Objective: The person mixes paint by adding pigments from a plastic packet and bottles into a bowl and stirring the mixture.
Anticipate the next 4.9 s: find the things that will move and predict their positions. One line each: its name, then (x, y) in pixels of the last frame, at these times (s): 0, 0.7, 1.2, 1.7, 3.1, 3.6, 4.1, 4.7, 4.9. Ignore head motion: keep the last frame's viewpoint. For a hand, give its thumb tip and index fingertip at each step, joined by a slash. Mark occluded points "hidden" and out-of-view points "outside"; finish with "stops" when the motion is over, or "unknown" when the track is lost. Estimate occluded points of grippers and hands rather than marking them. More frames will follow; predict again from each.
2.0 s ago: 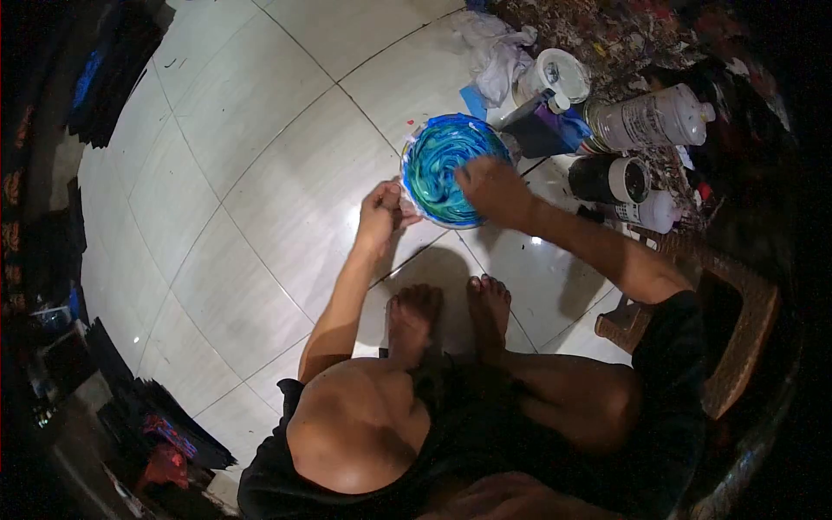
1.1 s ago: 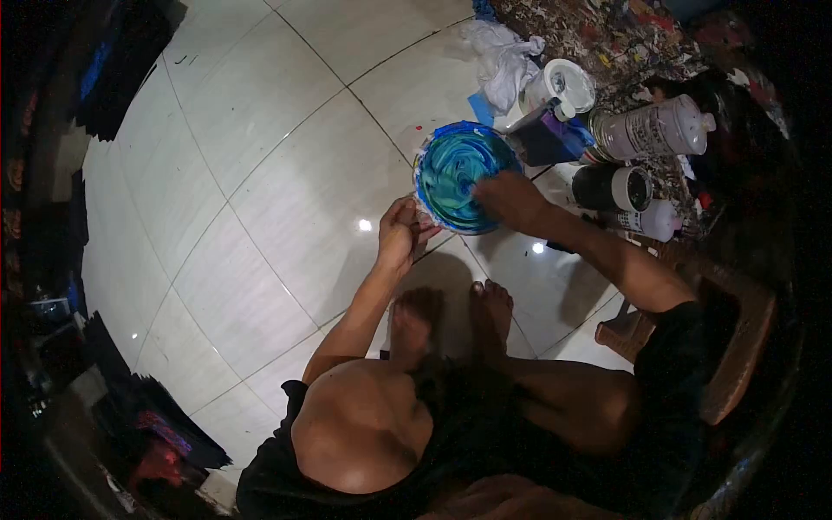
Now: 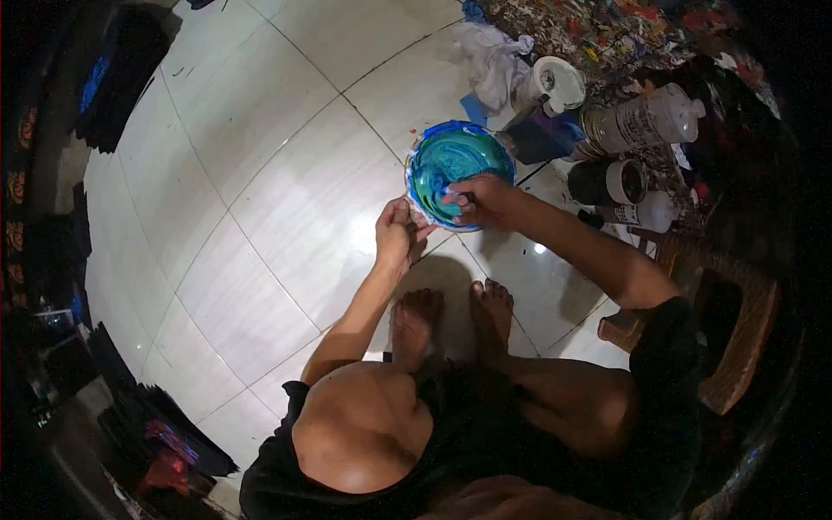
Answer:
paint-covered stirring spatula: (452, 194) (476, 193) (510, 184) (494, 179) (478, 212) (458, 207) (450, 203) (445, 192) (483, 190)
left hand: (404, 202)/(414, 200) (404, 199)/(413, 198) (391, 181)/(399, 177) (395, 190)/(405, 189) (398, 195)/(407, 195) stops
right hand: (457, 212)/(453, 212) (487, 186)/(490, 183) (512, 188)/(512, 186) (486, 179)/(492, 180) (483, 221)/(486, 219) (471, 217)/(474, 215) (469, 217)/(469, 212) (474, 219)/(470, 214) (474, 193)/(472, 187)

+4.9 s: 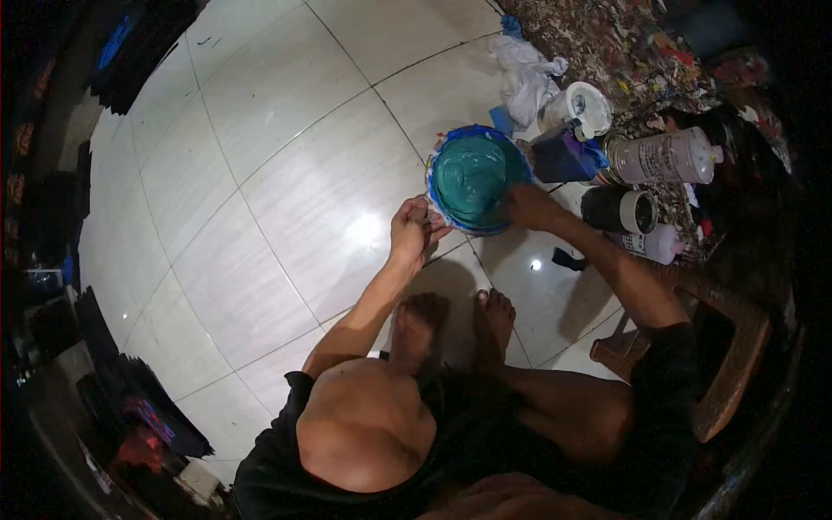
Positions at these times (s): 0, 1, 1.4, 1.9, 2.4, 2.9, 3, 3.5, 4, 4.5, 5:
blue-rimmed paint bowl: (480, 179) (458, 170) (437, 118) stops
paint-covered stirring spatula: (503, 203) (480, 134) stops
left hand: (421, 201)/(429, 202) (389, 177)/(399, 177) (377, 140)/(385, 142) (382, 77)/(367, 62) outside unknown
right hand: (497, 205)/(495, 198) (585, 248)/(590, 239) (571, 263)/(581, 250) (584, 246)/(585, 251) (599, 163)/(614, 173) unknown

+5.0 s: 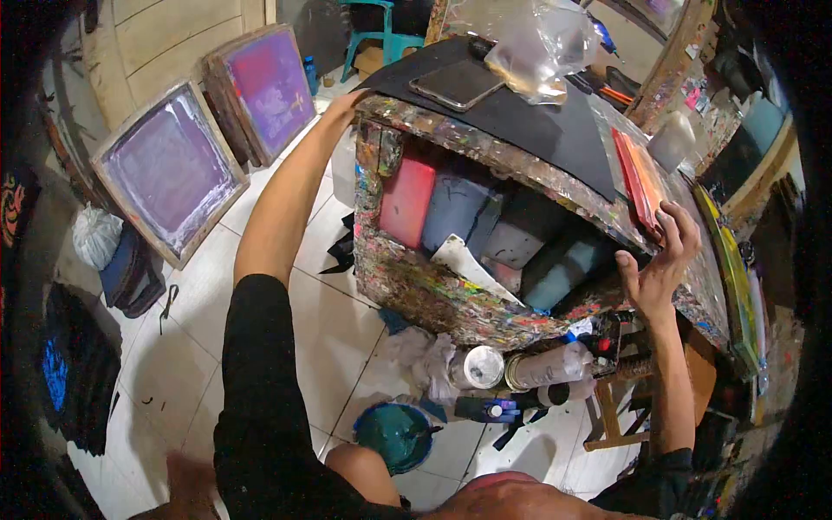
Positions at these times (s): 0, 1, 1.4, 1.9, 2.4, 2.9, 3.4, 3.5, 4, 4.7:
yellow pigment bottle: hidden (347, 134) (279, 234) (425, 480) (432, 470) (428, 465) stops
small white cap of the yellow bottle: hidden (348, 88) (361, 246) (396, 460) (407, 460) (401, 449) (387, 438) (386, 438) (388, 438) (388, 450)
left hand: (377, 97)/(385, 89) (345, 116)/(353, 95) (265, 229)/(269, 179) (411, 491)/(413, 458) (415, 474)/(402, 465) (401, 456)/(385, 454) (383, 445)/(379, 444) (382, 444)/(379, 444) (384, 444)/(378, 442) (390, 462)/(390, 447)
right hand: (619, 249)/(664, 210) (614, 247)/(660, 205) (649, 262)/(681, 233) (425, 495)/(445, 447) (436, 488)/(444, 454) (432, 479)/(440, 450) stops

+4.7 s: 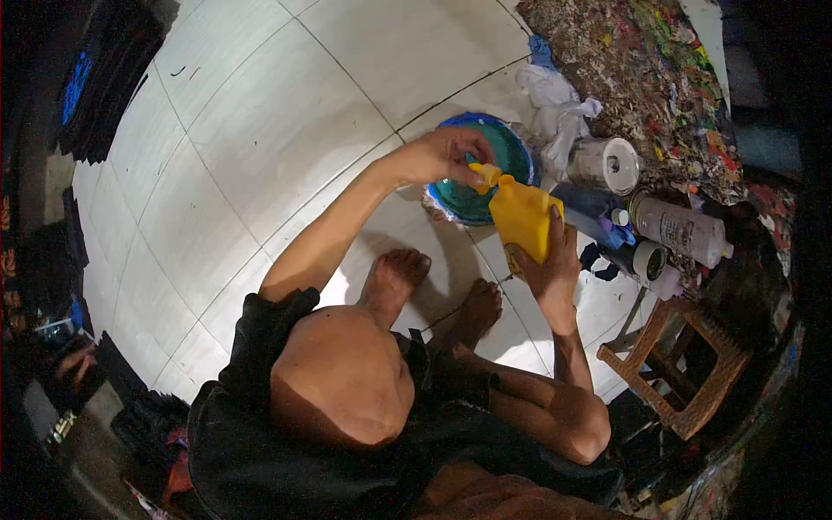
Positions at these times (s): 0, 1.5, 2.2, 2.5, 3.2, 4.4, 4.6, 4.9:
paint-covered stirring spatula: (530, 186) (530, 186) (494, 185) (493, 191) hidden (486, 188) stops
yellow pigment bottle: (525, 220) (569, 240) stops
small white cap of the yellow bottle: (478, 173) (592, 242) stops
left hand: (484, 184)/(493, 164) (459, 94)/(459, 90) (524, 33)/(547, 46) outside (651, 34)/(621, 3) (624, 38)/(659, 60) (643, 88)/(644, 59) (658, 95)/(667, 51)
right hand: (515, 249)/(552, 204) (535, 235)/(539, 213) (508, 203)/(510, 199) (506, 207)/(507, 203) (494, 208)/(495, 206) (491, 213)/(492, 209) stops

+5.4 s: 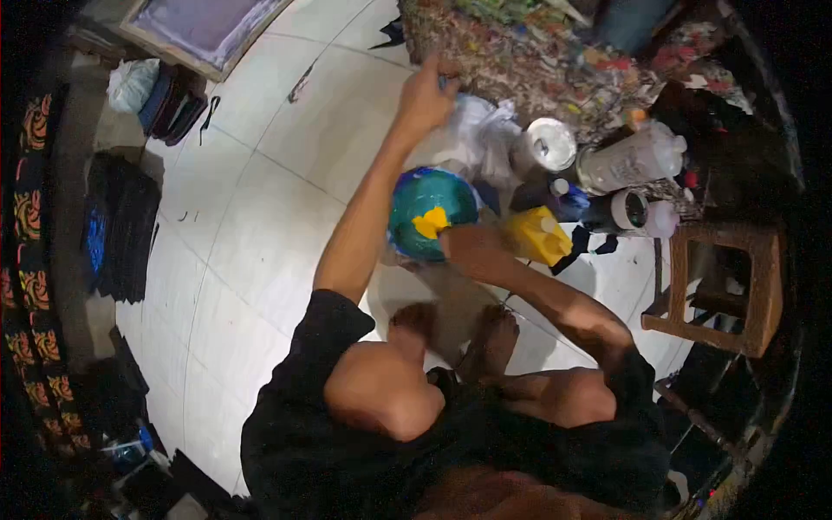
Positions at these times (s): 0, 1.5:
blue-rimmed paint bowl: (432, 214) (415, 239)
paint-covered stirring spatula: (441, 233) (432, 248)
left hand: (462, 90)/(444, 54) (360, 243)/(361, 240)

